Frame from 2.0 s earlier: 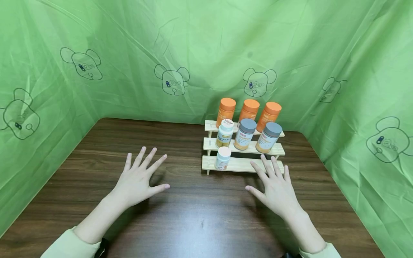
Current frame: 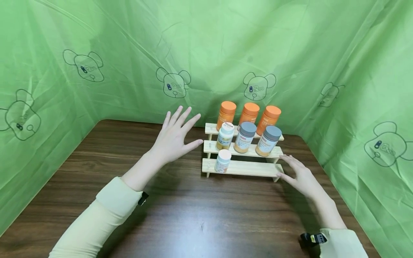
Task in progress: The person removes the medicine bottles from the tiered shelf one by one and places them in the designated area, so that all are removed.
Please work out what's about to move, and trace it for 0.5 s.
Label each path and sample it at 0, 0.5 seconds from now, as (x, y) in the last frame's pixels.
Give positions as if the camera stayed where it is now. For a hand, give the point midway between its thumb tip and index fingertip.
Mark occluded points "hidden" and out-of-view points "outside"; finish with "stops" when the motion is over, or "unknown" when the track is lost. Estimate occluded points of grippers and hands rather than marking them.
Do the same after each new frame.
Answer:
left hand: (200, 128) (211, 110)

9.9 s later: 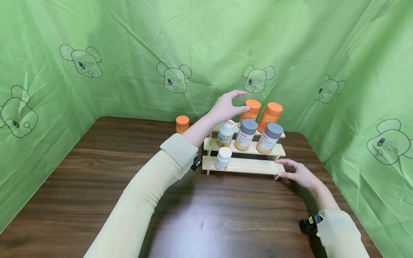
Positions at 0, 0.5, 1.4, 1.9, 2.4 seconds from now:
left hand: (248, 99) (256, 100) (256, 107) (255, 105) (256, 97)

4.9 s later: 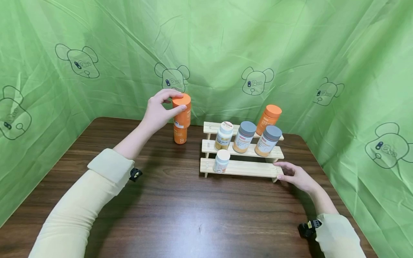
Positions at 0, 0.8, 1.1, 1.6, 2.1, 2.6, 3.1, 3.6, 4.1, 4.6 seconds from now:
orange medicine bottle: (182, 111) (165, 119) (162, 122) (163, 128) stops
left hand: (182, 100) (163, 109) (160, 112) (161, 118) (160, 119) (159, 120) (158, 116) (165, 112) (178, 109) (193, 104)

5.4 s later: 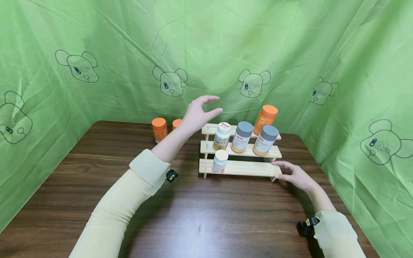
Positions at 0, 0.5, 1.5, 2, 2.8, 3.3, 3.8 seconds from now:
left hand: (220, 103) (236, 100) (261, 99) (266, 104) (270, 109) (269, 111) (269, 112)

